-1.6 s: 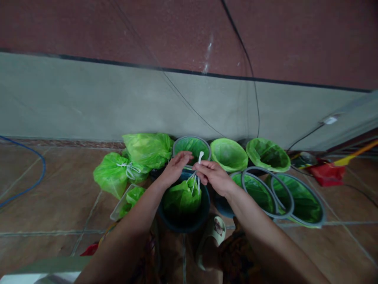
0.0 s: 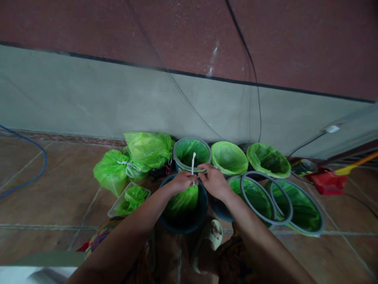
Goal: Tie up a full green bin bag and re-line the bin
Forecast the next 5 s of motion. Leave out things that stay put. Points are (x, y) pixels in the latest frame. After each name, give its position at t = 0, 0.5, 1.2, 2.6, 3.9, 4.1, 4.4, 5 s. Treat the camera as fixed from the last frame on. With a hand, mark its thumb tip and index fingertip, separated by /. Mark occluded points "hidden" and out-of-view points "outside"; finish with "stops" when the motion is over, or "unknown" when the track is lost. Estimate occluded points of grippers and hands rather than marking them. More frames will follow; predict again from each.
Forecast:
left hand: (197, 177)/(196, 185) (193, 177)/(194, 183) (194, 181)/(194, 188) (181, 175)/(180, 180) (196, 179)/(199, 183) (195, 178)/(196, 181) (195, 179)/(191, 178) (194, 181)/(191, 179)
right hand: (200, 174)/(196, 169) (196, 182)/(197, 186) (196, 183)/(190, 182) (203, 185)/(201, 189) (197, 188)/(189, 185) (196, 179)/(194, 183) (193, 178)/(193, 181) (194, 184)/(194, 187)

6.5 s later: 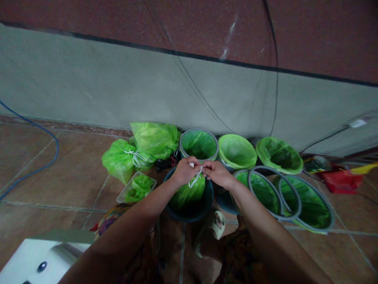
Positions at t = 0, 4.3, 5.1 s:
full green drawstring bin bag: (189, 193) (127, 149) (131, 150)
empty green bin liner: (139, 188) (139, 188) (132, 192)
left hand: (200, 168)/(199, 169) (132, 153)/(122, 150) (117, 152)/(114, 153)
right hand: (200, 169)/(198, 173) (138, 148)/(138, 139) (137, 182)/(134, 182)

